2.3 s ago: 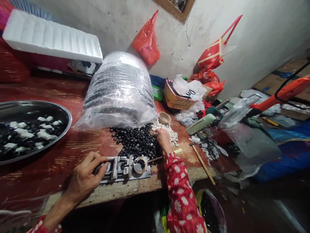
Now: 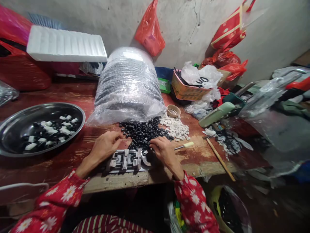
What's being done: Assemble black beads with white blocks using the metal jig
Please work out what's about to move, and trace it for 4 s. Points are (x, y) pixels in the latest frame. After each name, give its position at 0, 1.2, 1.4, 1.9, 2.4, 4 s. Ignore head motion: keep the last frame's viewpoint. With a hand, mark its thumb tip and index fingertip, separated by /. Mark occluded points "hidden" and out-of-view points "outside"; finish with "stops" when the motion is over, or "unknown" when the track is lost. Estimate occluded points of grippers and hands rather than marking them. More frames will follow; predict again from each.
metal jig lever with cream handle: (176, 148) (176, 148) (176, 148) (176, 148) (176, 148) (165, 184)
left hand: (122, 139)/(123, 140) (115, 158)/(118, 156) (115, 163)/(118, 162) (118, 162)/(116, 165) (118, 161)/(117, 163) (115, 163)/(117, 152)
right hand: (151, 144)/(151, 144) (140, 160)/(137, 158) (138, 163)/(135, 163) (136, 163)/(133, 163) (134, 162)/(134, 166) (174, 192)/(179, 207)

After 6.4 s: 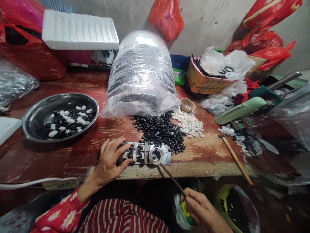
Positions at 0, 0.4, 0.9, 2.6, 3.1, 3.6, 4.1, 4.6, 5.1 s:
metal jig lever with cream handle: (175, 183) (180, 178) (177, 183) hidden hidden (173, 182) (188, 151) (188, 146) (188, 146)
assembled black bead and white block pieces: hidden hidden hidden hidden hidden (134, 153) (130, 154) (63, 121) hidden
left hand: (129, 158)/(130, 146) (139, 156)/(140, 155) (129, 155)/(131, 153) (135, 165)/(133, 142) (135, 165)/(132, 142) (127, 157)/(132, 155) (131, 156)/(134, 154) (73, 118)/(68, 119) (134, 130)/(135, 130)
right hand: (186, 196)/(181, 204) (191, 188)/(187, 193) (187, 194)/(183, 201) unknown

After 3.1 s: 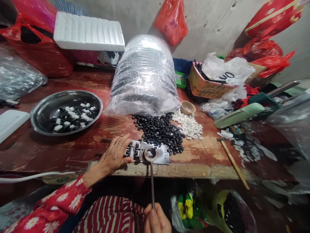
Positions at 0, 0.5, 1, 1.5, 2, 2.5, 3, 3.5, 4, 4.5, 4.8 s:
metal jig lever with cream handle: hidden (170, 182) (186, 153) (186, 147) stops
assembled black bead and white block pieces: hidden (134, 151) (130, 151) (69, 116) hidden hidden hidden hidden hidden hidden hidden
left hand: (134, 162)/(132, 140) (127, 154)/(132, 152) (131, 153)/(134, 152) (78, 114)/(73, 114) (135, 129)/(136, 129) (135, 132)/(136, 131) (125, 153)/(133, 151) (128, 154)/(132, 153) (127, 153)/(128, 155) (131, 142)/(130, 145) (137, 126)/(136, 125)

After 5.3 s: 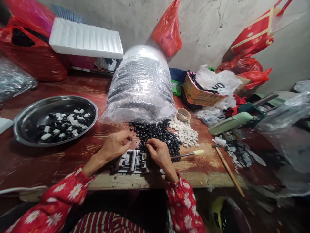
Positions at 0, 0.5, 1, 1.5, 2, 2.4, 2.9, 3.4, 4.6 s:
left hand: (130, 141)/(132, 139) (125, 155)/(128, 155) (126, 155)/(127, 157) (127, 155)/(127, 155) (128, 156)/(129, 152) (126, 157)/(126, 151) stops
right hand: (148, 145)/(145, 146) (143, 155)/(142, 156) (142, 156)/(141, 156) (142, 156)/(141, 155) (167, 142)/(162, 143) (174, 140)/(168, 141) (172, 139)/(169, 140) (183, 167)/(182, 162) (176, 145)/(173, 146)

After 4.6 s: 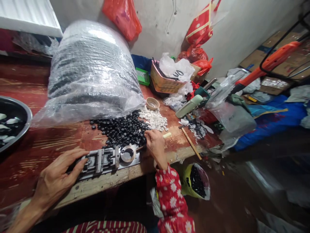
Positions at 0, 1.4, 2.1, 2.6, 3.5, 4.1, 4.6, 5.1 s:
left hand: (85, 162)/(87, 153) (84, 161)/(88, 154) (79, 160)/(86, 153) (82, 160)/(87, 153) stops
right hand: (146, 134)/(143, 135) (140, 128)/(140, 128) (139, 127)/(140, 127) (135, 130)/(133, 131) (135, 126)/(133, 127) (102, 164)/(98, 164) (103, 167)/(96, 171) (144, 128)/(140, 128)

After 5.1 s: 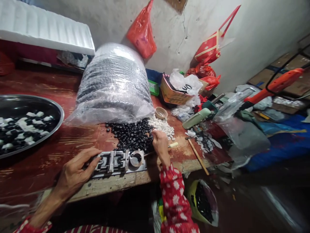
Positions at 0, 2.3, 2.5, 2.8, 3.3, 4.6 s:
metal jig lever with cream handle: (161, 150) (161, 150) (161, 150) (161, 150) (161, 150) (150, 188)
right hand: (153, 135)/(149, 135) (166, 136)/(166, 135) (167, 134)/(166, 134) (154, 139)/(152, 137) (118, 150)/(112, 157) (157, 197)/(149, 216)

